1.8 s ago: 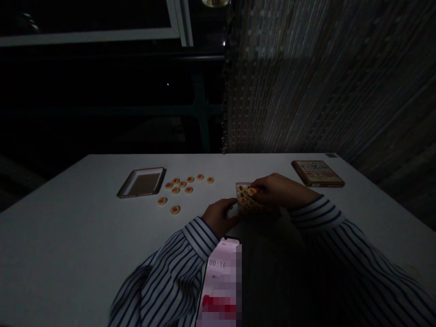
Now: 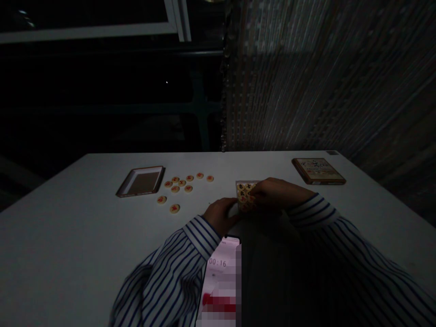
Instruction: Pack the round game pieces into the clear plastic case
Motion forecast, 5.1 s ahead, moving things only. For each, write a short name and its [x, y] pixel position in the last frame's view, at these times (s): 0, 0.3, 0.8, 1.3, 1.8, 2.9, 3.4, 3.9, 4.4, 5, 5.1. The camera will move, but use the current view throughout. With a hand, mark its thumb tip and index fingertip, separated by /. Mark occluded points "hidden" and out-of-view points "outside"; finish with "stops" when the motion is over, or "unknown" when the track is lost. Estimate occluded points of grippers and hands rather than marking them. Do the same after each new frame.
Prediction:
left hand: [239, 216]/[241, 200] [239, 217]/[241, 200] [239, 216]/[242, 199] [238, 216]/[241, 200] [236, 216]/[239, 199] [230, 202]/[227, 191] [211, 196]/[210, 188] [174, 184]/[172, 181] [175, 191]/[174, 186] stops
right hand: [258, 199]/[257, 202] [266, 182]/[264, 178] [270, 186]/[266, 184] [271, 186]/[268, 186] [269, 186]/[265, 186] [270, 178]/[264, 173] [255, 180]/[250, 178] [228, 168]/[224, 166] [190, 178]/[190, 178] [181, 185]/[180, 186] [182, 185]/[181, 187]

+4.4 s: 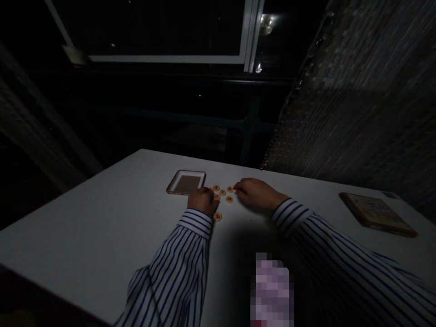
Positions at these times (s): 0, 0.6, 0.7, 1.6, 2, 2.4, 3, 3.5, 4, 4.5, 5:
round wooden game piece with red character: hidden hidden hidden [223, 190] [232, 194] [241, 197] [264, 202] [277, 205] [281, 213] [286, 219] [287, 216]
left hand: [217, 199]/[214, 195] [219, 200]/[215, 197] [218, 200]/[215, 196] [225, 194]/[223, 188] [235, 199]/[233, 191] [243, 201]/[241, 193] [268, 207]/[264, 198] [282, 211]/[278, 202] [287, 218]/[282, 209] [291, 224]/[284, 216] [293, 221]/[283, 214]
right hand: [238, 191]/[234, 190] [226, 195]/[222, 196] [227, 196]/[223, 197] [242, 194]/[234, 191] [256, 198]/[244, 191] [271, 200]/[259, 193] [293, 206]/[279, 198] [299, 207]/[285, 201] [294, 211]/[283, 208] [291, 216]/[282, 214] [293, 214]/[285, 212]

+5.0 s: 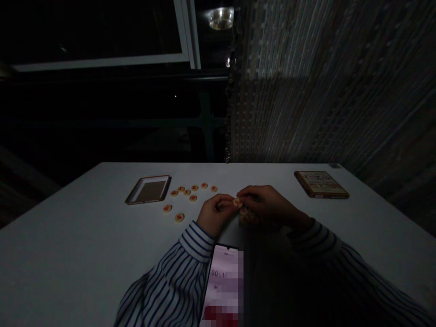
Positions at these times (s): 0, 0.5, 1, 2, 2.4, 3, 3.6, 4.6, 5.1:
round wooden game piece with red character: [238, 203] [238, 202] [237, 202] [254, 196] [261, 203] [262, 207] [262, 208] hidden hidden
left hand: [241, 206]/[235, 202] [238, 205]/[238, 199] [239, 205]/[236, 199] [240, 213]/[238, 206] [239, 216]/[239, 209] stops
right hand: [242, 200]/[237, 199] [239, 203]/[237, 200] [241, 199]/[235, 199] [258, 199]/[253, 194] [264, 206]/[261, 203] [267, 211]/[265, 211] [268, 211]/[264, 212] [259, 212]/[258, 213] [259, 213]/[258, 214]

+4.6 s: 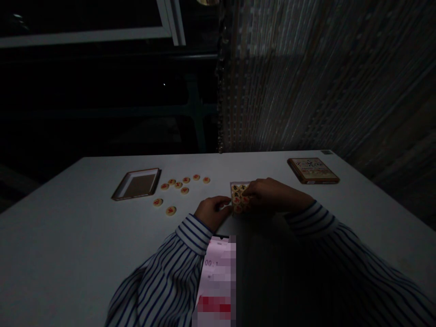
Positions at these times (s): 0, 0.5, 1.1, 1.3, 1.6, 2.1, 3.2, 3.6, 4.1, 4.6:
left hand: [231, 207]/[231, 201] [231, 207]/[231, 201] [237, 216]/[233, 198] [237, 218]/[235, 199] [234, 217]/[235, 199] [233, 217]/[234, 199] [228, 204]/[226, 198] [219, 198]/[218, 198] [194, 194]/[192, 194] [172, 195]/[172, 194]
right hand: [252, 200]/[251, 202] [252, 201]/[251, 203] [264, 184]/[265, 185] [264, 186]/[261, 185] [264, 187]/[260, 185] [263, 187]/[259, 185] [262, 176]/[258, 170] [262, 174]/[256, 171] [261, 175]/[254, 171] [257, 177]/[251, 172]

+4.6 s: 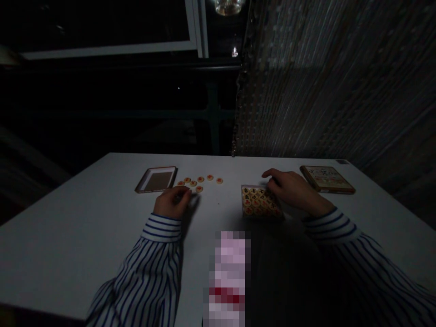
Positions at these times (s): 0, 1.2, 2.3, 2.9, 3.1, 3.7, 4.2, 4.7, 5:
round wooden game piece with red character: hidden hidden [188, 205] [187, 198] [188, 195] [195, 192] [205, 188] [231, 176] [231, 186]
left hand: [190, 192]/[189, 192] [189, 205]/[188, 194] [190, 209]/[189, 203] [189, 202]/[189, 195] [190, 199]/[189, 190] [200, 196]/[197, 188] [211, 192]/[207, 183] [237, 180]/[232, 171] [236, 191]/[232, 183]
right hand: [270, 181]/[263, 176] [225, 186]/[218, 180] [206, 203]/[201, 198] [206, 203]/[201, 198] [207, 201]/[201, 196] [223, 183]/[216, 177] [243, 177]/[235, 170] [253, 171]/[245, 164] [254, 173]/[245, 166]

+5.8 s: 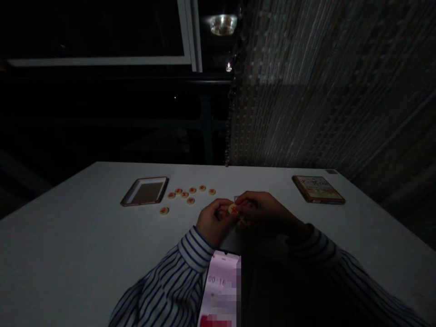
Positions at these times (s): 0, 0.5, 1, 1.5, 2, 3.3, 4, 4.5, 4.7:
round wooden game piece with red character: [234, 210] [237, 210] [237, 212] [232, 205] [234, 206] [236, 210] [233, 209] [248, 203] [258, 200]
left hand: [240, 214]/[235, 207] [234, 208]/[234, 205] [237, 211]/[236, 210] [232, 205]/[230, 205] [234, 207]/[231, 208] [239, 214]/[233, 209] [234, 205]/[232, 211] [236, 211]/[235, 210] [237, 217]/[236, 213]
right hand: [237, 208]/[235, 207] [239, 208]/[236, 207] [240, 208]/[236, 210] [239, 206]/[236, 203] [238, 207]/[234, 203] [239, 208]/[235, 206] [235, 216]/[231, 206] [251, 211]/[245, 200] [261, 206]/[256, 197]

